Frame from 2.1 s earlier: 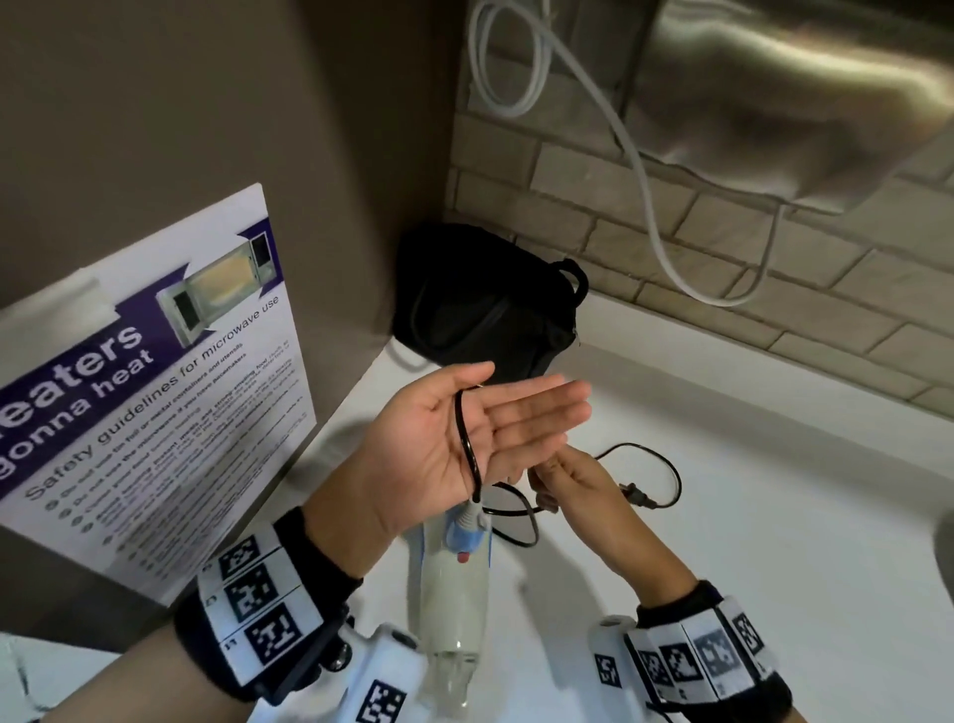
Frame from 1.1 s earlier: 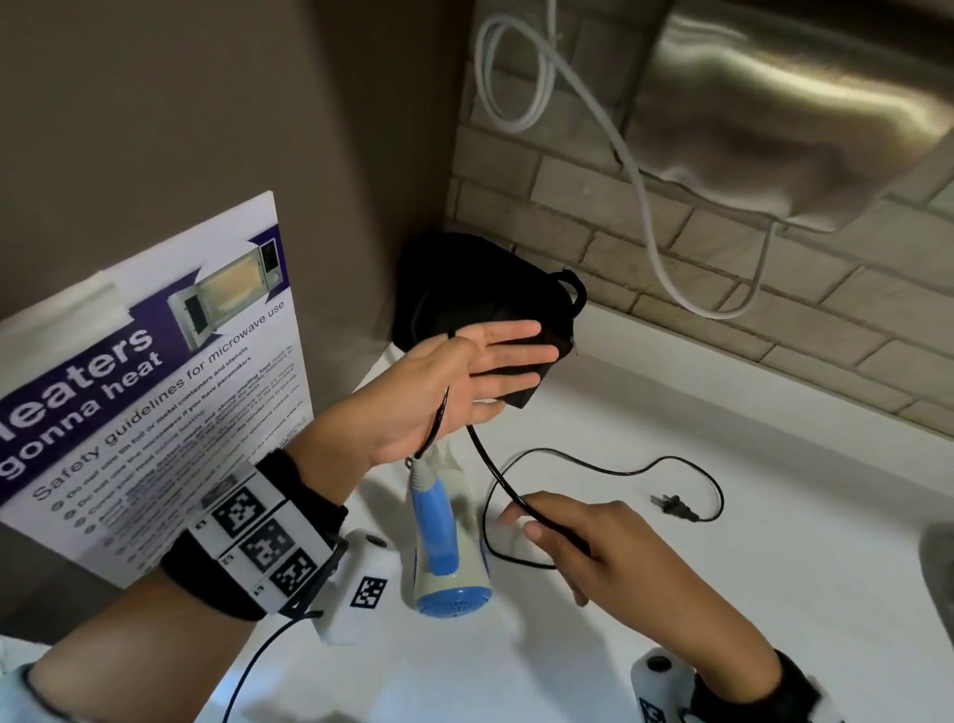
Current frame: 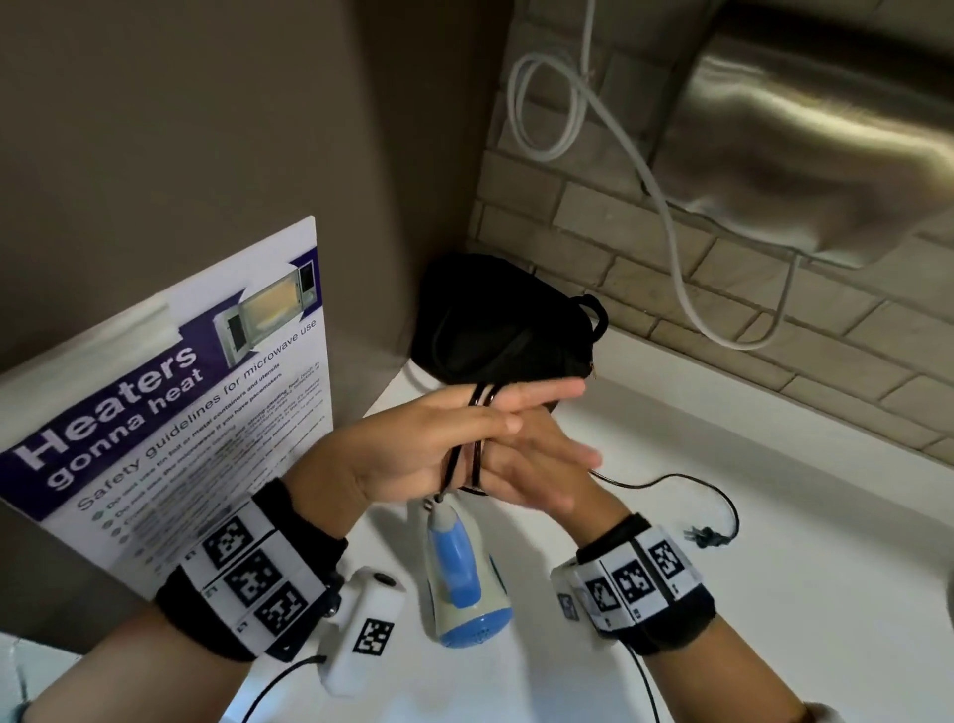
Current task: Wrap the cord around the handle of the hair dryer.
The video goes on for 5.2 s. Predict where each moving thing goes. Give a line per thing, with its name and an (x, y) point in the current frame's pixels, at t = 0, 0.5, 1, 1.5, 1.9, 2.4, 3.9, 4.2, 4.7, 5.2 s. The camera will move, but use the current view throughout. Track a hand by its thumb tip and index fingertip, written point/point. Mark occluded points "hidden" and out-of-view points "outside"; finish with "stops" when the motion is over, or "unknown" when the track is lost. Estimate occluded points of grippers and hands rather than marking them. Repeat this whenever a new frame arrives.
blue and white hair dryer with black cord: (461, 575) (430, 557) (430, 570) (434, 597) (451, 606) (428, 577) (425, 589) (421, 575) (415, 576) (423, 578)
left hand: (528, 427)/(591, 397) (461, 385)/(461, 271) (478, 359)/(489, 334) (524, 421)/(562, 434) (534, 443)/(571, 361) (471, 389)/(478, 307) (504, 401)/(526, 339) (470, 382)/(489, 316) (445, 377)/(462, 319) (507, 391)/(555, 397)
right hand: (470, 432)/(448, 450) (502, 489)/(488, 488) (540, 450)/(527, 453) (494, 348)/(495, 376) unknown

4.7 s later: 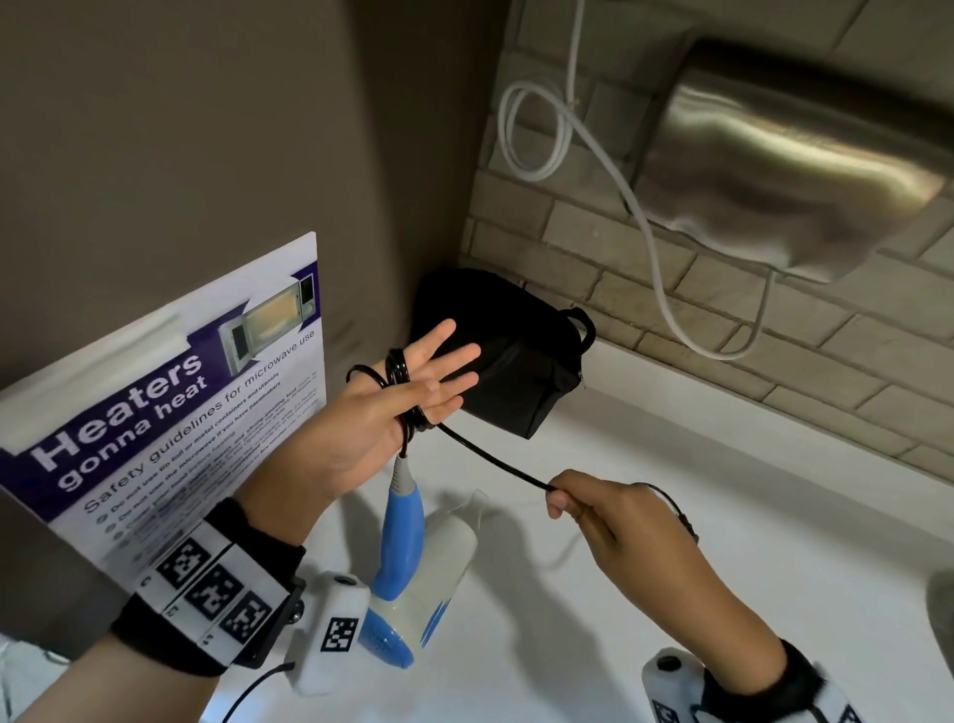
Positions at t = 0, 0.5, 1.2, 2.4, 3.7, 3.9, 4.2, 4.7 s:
blue and white hair dryer with black cord: (410, 578) (420, 576) (411, 572) (419, 621) (414, 623) (416, 629) (420, 630) (414, 637)
left hand: (440, 385)/(455, 330) (499, 398)/(545, 403) (464, 377)/(482, 337) (493, 442)/(542, 450) (493, 393)/(531, 446) (507, 407)/(508, 470) (504, 419)/(468, 474) (498, 441)/(472, 496)
right hand: (566, 501)/(561, 523) (540, 390)/(507, 400) (467, 478)/(480, 498) (474, 380)/(484, 409) (499, 396)/(505, 414) (505, 383)/(515, 415) (486, 403)/(440, 404) (468, 461)/(458, 452)

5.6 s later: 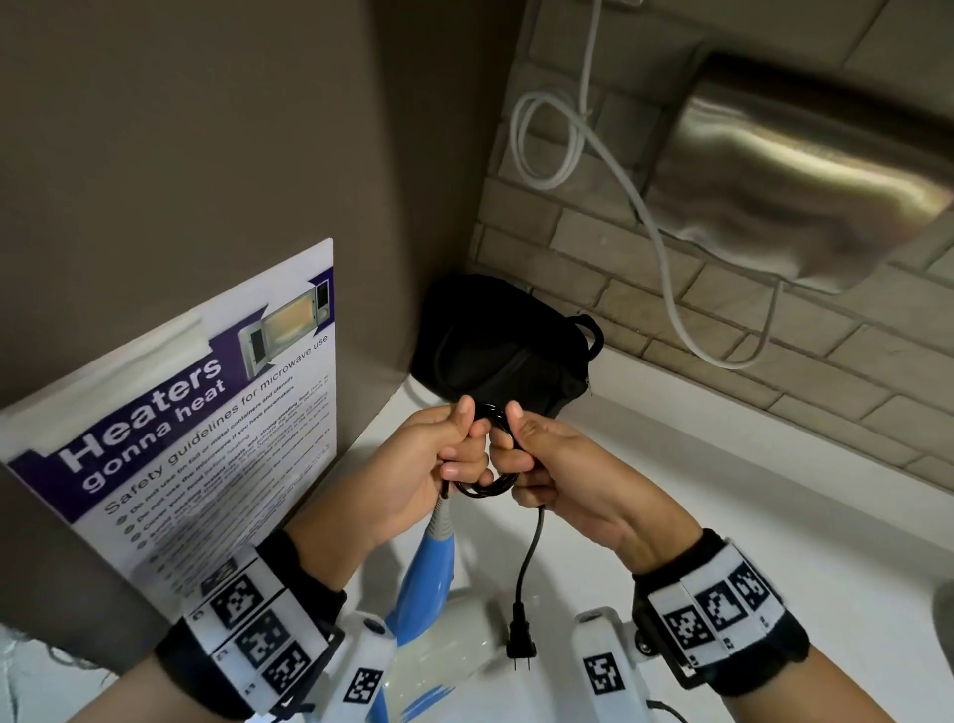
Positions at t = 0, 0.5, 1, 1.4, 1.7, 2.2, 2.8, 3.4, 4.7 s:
blue and white hair dryer with black cord: (423, 629) (423, 629) (419, 629) (415, 626) (417, 624) (422, 635) (421, 646) (429, 655) (432, 663)
left hand: (474, 396)/(478, 434) (487, 405)/(500, 443) (445, 412)/(454, 445) (441, 412)/(447, 444) (447, 409)/(456, 440) (458, 418)/(480, 449) (434, 423)/(458, 445) (429, 443)/(443, 457) (443, 444)/(469, 453)
right hand: (506, 400)/(508, 445) (521, 406)/(517, 447) (525, 467)/(505, 497) (547, 469)/(534, 489) (531, 433)/(526, 421) (473, 454)/(467, 448) (485, 496)/(475, 446) (575, 549)/(542, 550) (509, 471)/(491, 465)

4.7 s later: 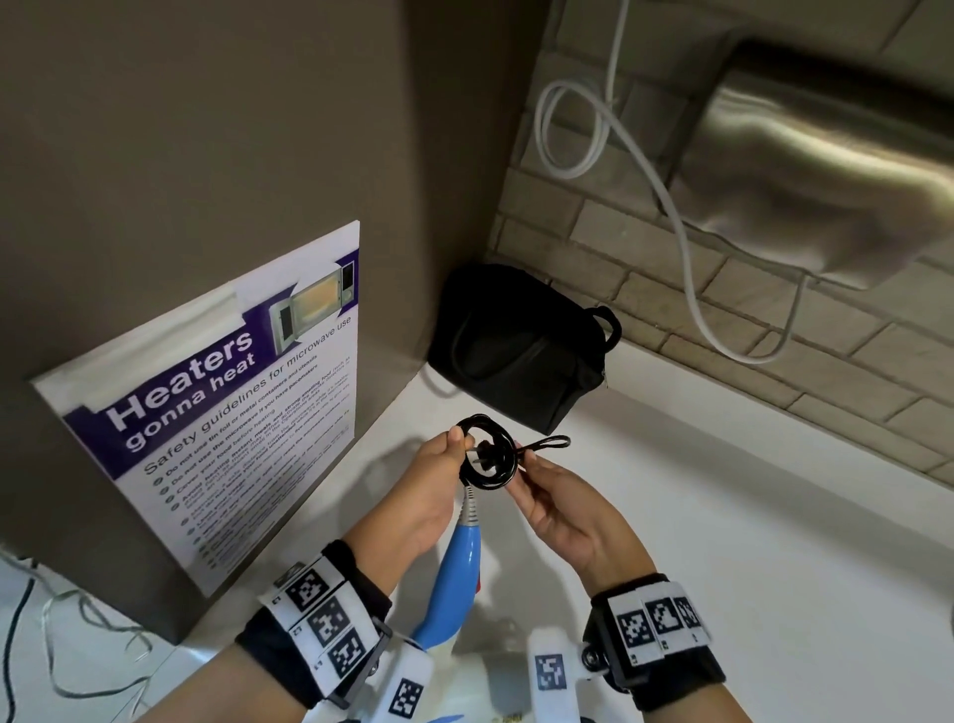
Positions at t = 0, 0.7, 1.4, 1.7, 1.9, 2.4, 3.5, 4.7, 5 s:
left hand: (459, 428)/(484, 438) (470, 434)/(504, 447) (444, 437)/(464, 438) (433, 432)/(449, 433) (425, 425)/(440, 440) (437, 426)/(457, 428) (467, 429)/(494, 442) (472, 423)/(490, 443) (479, 422)/(497, 442)
right hand: (523, 457)/(505, 451) (508, 442)/(486, 447) (514, 543)/(484, 512) (529, 582)/(495, 560) (542, 587)/(510, 589) (531, 545)/(507, 544) (522, 502)/(507, 494) (512, 482)/(519, 497) (506, 473)/(498, 474)

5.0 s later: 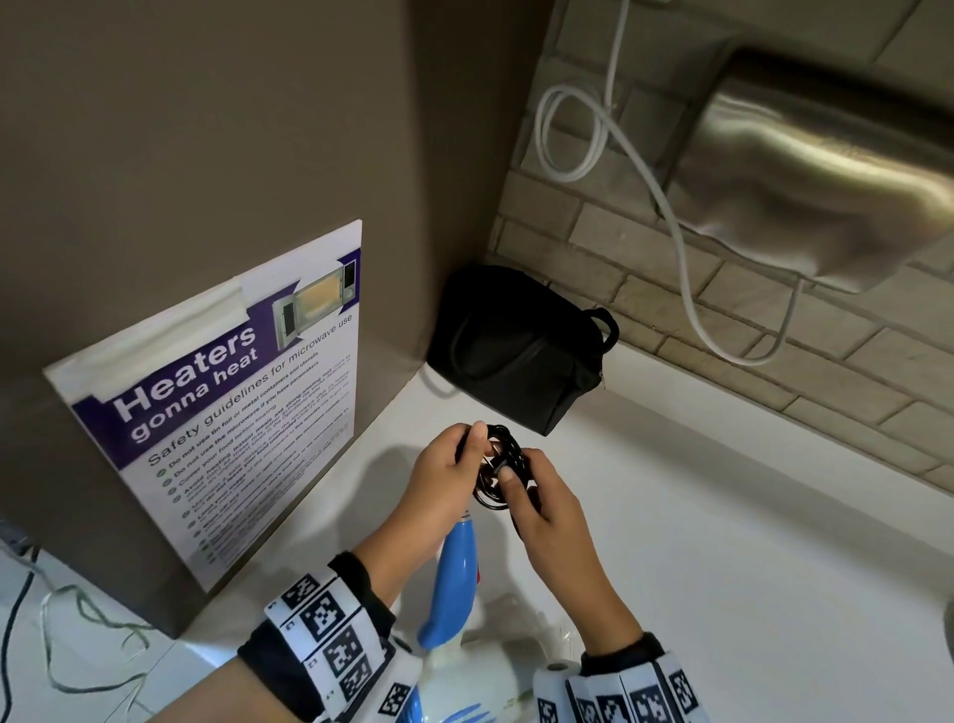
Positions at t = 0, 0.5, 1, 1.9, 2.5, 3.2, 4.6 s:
blue and white hair dryer with black cord: (450, 647) (453, 650) (450, 652) (451, 650) (454, 659) stops
left hand: (477, 420)/(495, 440) (476, 427)/(501, 445) (479, 431)/(499, 442) (464, 427)/(481, 437) (520, 449)/(491, 448) (508, 453)/(475, 414) (506, 443)/(490, 436)
right hand: (503, 471)/(496, 471) (488, 491)/(510, 439) (505, 481)/(498, 468) (546, 492)/(537, 482) (506, 532)/(479, 524) (517, 530)/(498, 551) (516, 468)/(506, 500)

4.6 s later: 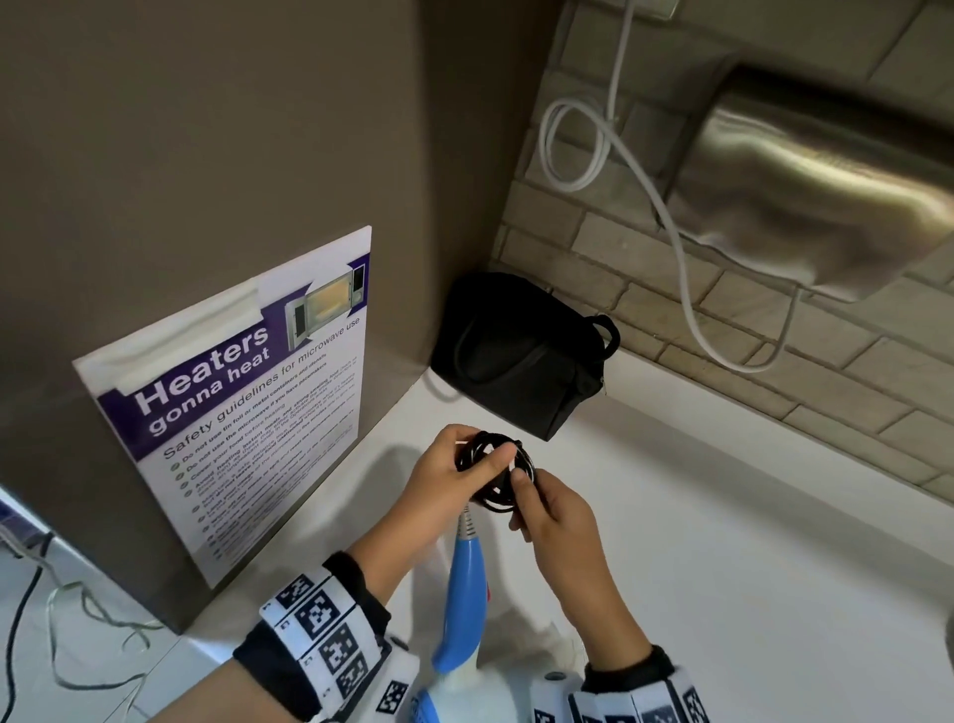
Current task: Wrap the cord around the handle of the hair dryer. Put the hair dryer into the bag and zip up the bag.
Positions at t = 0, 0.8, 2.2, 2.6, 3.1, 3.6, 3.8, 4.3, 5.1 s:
blue and white hair dryer with black cord: (461, 662) (465, 660) (472, 661) (484, 677) (510, 667) (544, 654) (543, 653) (546, 653) (533, 630)
left hand: (509, 445)/(492, 438) (519, 466)/(524, 447) (519, 462)/(506, 458) (525, 455)/(520, 458) (523, 644)/(530, 606) (554, 607)/(553, 600) (554, 601)/(543, 579) (542, 597)/(531, 573) (429, 532)/(428, 518)
right hand: (519, 470)/(508, 500) (542, 466)/(544, 451) (529, 513)/(541, 465) (519, 486)/(519, 476) (591, 494)/(593, 483) (599, 526)/(602, 538) (608, 537)/(609, 548) (615, 540)/(619, 535) (551, 385)/(561, 338)

